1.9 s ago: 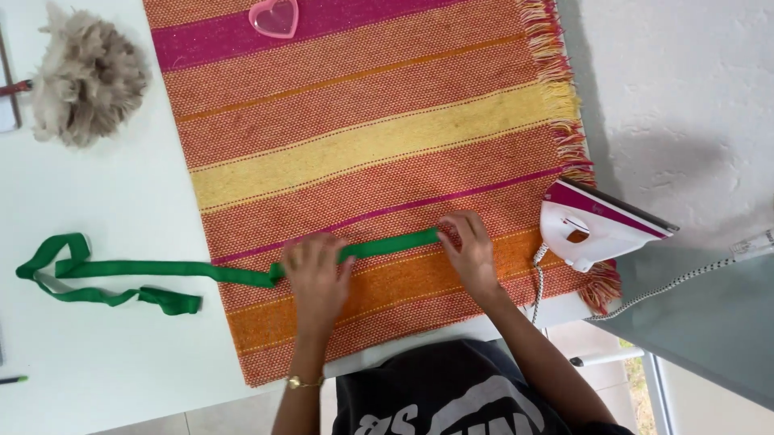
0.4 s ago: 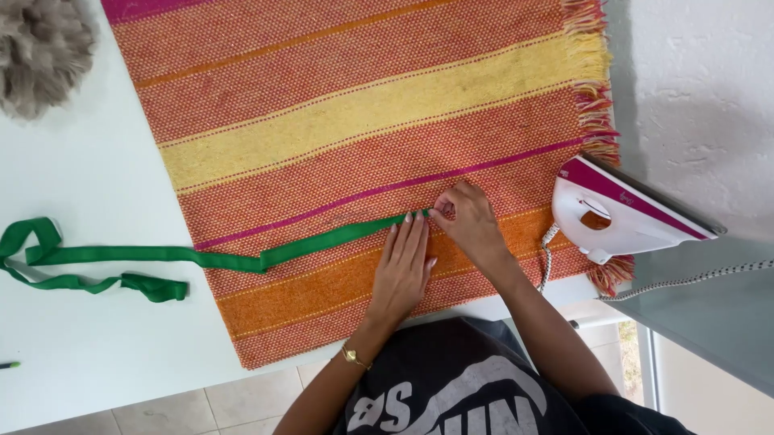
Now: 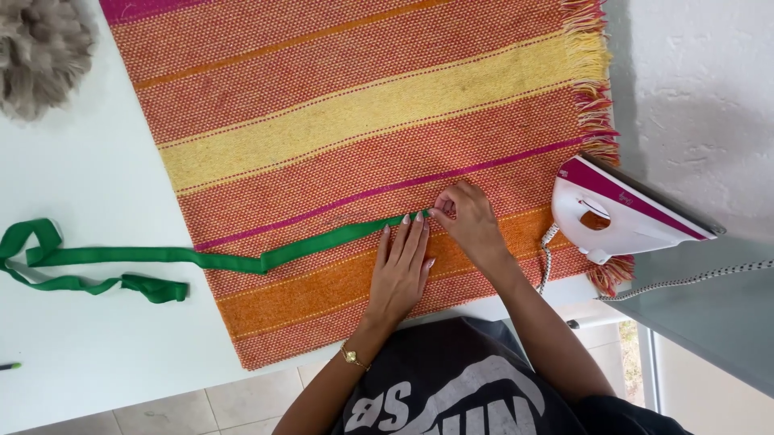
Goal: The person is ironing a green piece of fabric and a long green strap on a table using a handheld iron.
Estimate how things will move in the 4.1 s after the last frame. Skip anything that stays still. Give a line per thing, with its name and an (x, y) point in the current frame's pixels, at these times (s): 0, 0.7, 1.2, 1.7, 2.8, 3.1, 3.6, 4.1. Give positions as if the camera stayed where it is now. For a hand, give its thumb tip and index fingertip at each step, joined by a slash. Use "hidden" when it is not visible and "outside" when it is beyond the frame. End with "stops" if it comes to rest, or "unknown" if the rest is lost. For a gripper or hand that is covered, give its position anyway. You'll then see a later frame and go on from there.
long green fabric strap: (181, 255) (177, 258) (176, 262) (168, 264) (160, 261) (158, 261) stops
white and magenta iron: (623, 214) (615, 211) (510, 221) (487, 221) (457, 229) (444, 235) (414, 236) (405, 235)
left hand: (434, 257)/(429, 224) (430, 260)/(428, 226) (433, 263)/(429, 228) (420, 260)/(412, 228) (342, 237)/(332, 238) (342, 240)/(332, 242) (335, 248)/(324, 248) (314, 258)/(302, 259)
right hand: (433, 213)/(441, 206) (561, 230)/(605, 220) (518, 240)/(529, 208) (498, 234)/(509, 212) (459, 245)/(474, 221) (450, 253)/(463, 227) (420, 253)/(435, 229) (413, 254)/(427, 230)

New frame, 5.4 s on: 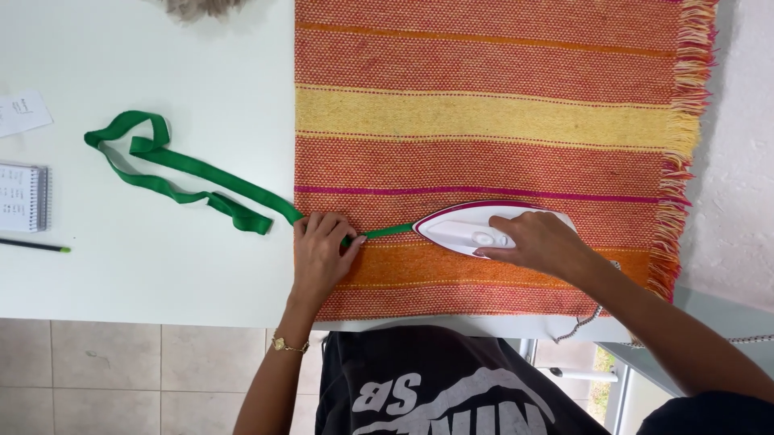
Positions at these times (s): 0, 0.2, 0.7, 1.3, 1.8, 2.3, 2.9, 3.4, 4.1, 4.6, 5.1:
long green fabric strap: (252, 190) (251, 191) (250, 192) (252, 193) (254, 194) (252, 194) (253, 193) (278, 208) (301, 209) stops
white and magenta iron: (484, 232) (477, 231) (445, 233) (477, 233) (542, 228) (448, 233) (462, 278) stops
left hand: (363, 237)/(353, 238) (363, 238)/(352, 240) (360, 240)/(351, 241) (348, 242)/(342, 241) (349, 242)/(344, 242) (348, 241)/(342, 243) (353, 248)/(350, 241) (378, 239)/(378, 236) (402, 239)/(408, 232) (398, 243)/(420, 233) (396, 242)/(416, 236)
right hand: (484, 253)/(493, 233) (476, 254)/(487, 233) (439, 256)/(453, 236) (471, 252)/(483, 232) (541, 237)/(552, 220) (441, 259)/(455, 236) (520, 229)/(516, 217) (566, 223)/(566, 214) (601, 219)/(601, 215) (597, 218)/(602, 220) (586, 221)/(601, 201)

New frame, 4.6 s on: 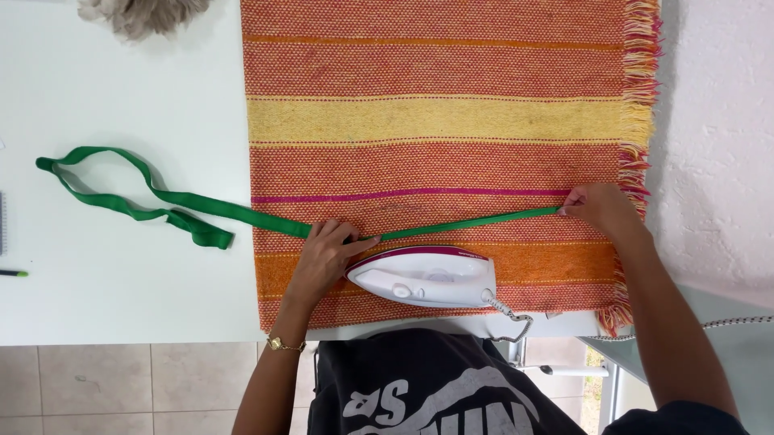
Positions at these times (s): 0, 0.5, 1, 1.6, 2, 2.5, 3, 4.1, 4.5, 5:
long green fabric strap: (260, 220) (257, 222) (255, 219) (254, 217) (254, 215) (249, 214) (245, 215) (246, 212) (223, 210) (218, 220)
white and magenta iron: (426, 278) (426, 278) (425, 274) (464, 235) (456, 237) (447, 238) (440, 240) (396, 253) stops
left hand: (357, 246)/(378, 235) (355, 246)/(374, 239) (355, 240)/(375, 242) (355, 242)/(367, 238) (350, 247)/(352, 237) (327, 240)/(326, 236) (313, 244)/(313, 236) (304, 248)/(303, 230) (273, 236)/(276, 238) (271, 245)/(265, 241)
right hand: (559, 211)/(564, 213) (542, 214)/(556, 193) (419, 310)/(432, 280) (454, 258)/(469, 236) (449, 258)/(461, 234) (435, 262)/(450, 239) (427, 262)/(442, 241) (369, 274)/(397, 256) (372, 272)/(398, 254) (373, 269)/(397, 252)

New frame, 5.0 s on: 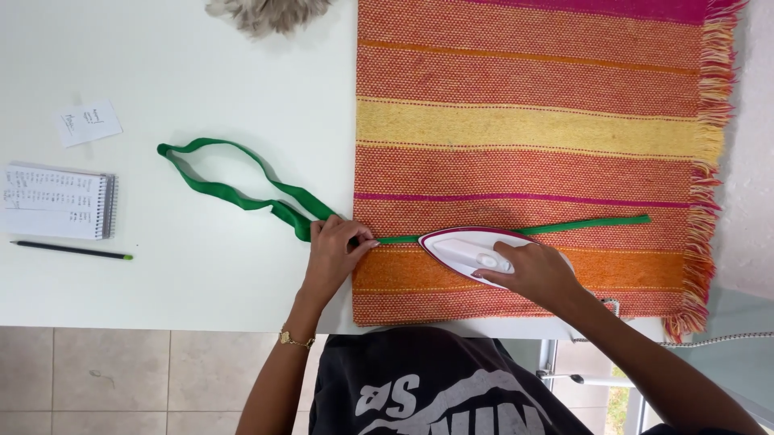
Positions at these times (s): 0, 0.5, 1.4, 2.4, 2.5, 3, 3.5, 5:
long green fabric strap: (329, 215) (327, 213) (336, 228) (337, 249) (338, 249) (340, 249) (346, 247) (446, 217)
white and magenta iron: (489, 256) (473, 252) (453, 250) (442, 253) (434, 253) (433, 282) stops
left hand: (376, 242)/(371, 238) (375, 247)/(376, 228) (343, 238)/(345, 233) (332, 253)/(337, 250) (331, 253)/(336, 249) (336, 254)/(341, 242) (331, 250)/(343, 241) (392, 221)/(390, 217)
right hand: (479, 268)/(494, 254) (463, 269)/(479, 252) (440, 267)/(459, 251) (428, 274)/(445, 254) (419, 275)/(438, 252) (412, 306)/(432, 283) (550, 237)/(549, 216) (653, 223)/(655, 222)

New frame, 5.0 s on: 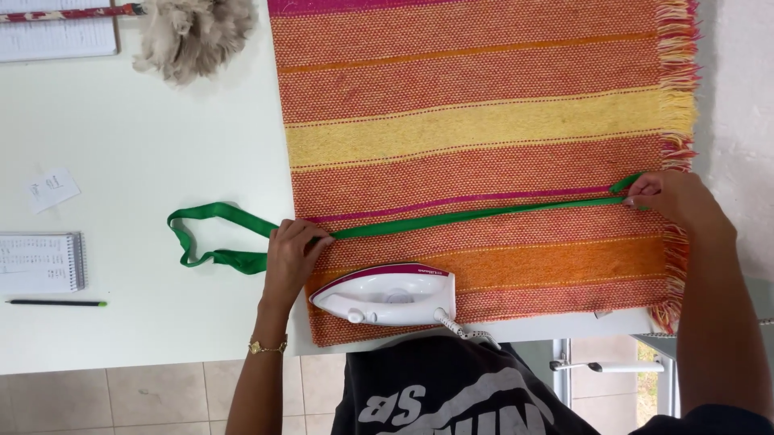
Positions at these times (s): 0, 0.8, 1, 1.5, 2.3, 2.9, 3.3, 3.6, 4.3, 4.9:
long green fabric strap: (393, 226) (392, 224) (393, 222) (406, 220) (398, 221) (366, 225) (361, 224) (344, 226) (309, 229) (285, 230)
white and magenta iron: (387, 296) (387, 296) (387, 296) (469, 263) (523, 220) (450, 228) (447, 226) (425, 227) (387, 230) (362, 233)
left hand: (329, 239)/(327, 235) (324, 233)/(341, 228) (333, 233)/(344, 229) (354, 229)/(345, 224) (347, 230)/(347, 228) (342, 231)/(343, 224) (338, 233)/(335, 226) (329, 231)/(325, 228) (297, 230)/(288, 229) (280, 227)/(276, 232)
right hand: (625, 202)/(628, 201) (612, 204)/(608, 182) (429, 292)/(429, 260) (460, 302)/(467, 263) (528, 242)/(534, 222) (450, 250)/(457, 227) (443, 245)/(454, 224) (417, 248)/(431, 227) (372, 251)/(392, 230) (342, 252)/(364, 232)

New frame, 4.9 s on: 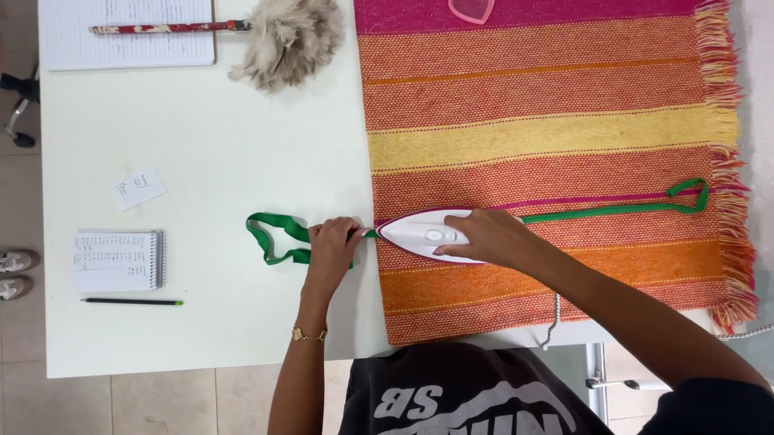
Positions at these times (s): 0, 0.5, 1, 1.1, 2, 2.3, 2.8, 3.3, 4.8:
long green fabric strap: (370, 233) (454, 226) (463, 228) (467, 227) (521, 224) (520, 223) (526, 221) (526, 223) (490, 224)
white and magenta iron: (445, 236) (448, 281) (454, 293) (454, 293) (454, 293) (454, 293) (454, 293) (454, 293) (585, 236)
left hand: (365, 231)/(360, 236) (367, 232)/(356, 238) (371, 237)/(364, 237) (376, 235)/(370, 235) (215, 250)/(219, 217) (417, 248)/(426, 234) (423, 234)/(431, 229) (423, 230)/(423, 221) (419, 230)/(410, 226)
right hand: (438, 251)/(451, 234) (441, 306)/(440, 279) (504, 227)/(504, 212) (508, 230)/(506, 219) (616, 221)/(627, 219) (612, 224)/(617, 220) (621, 221)/(628, 221) (623, 225)/(626, 218) (599, 261)/(602, 240)

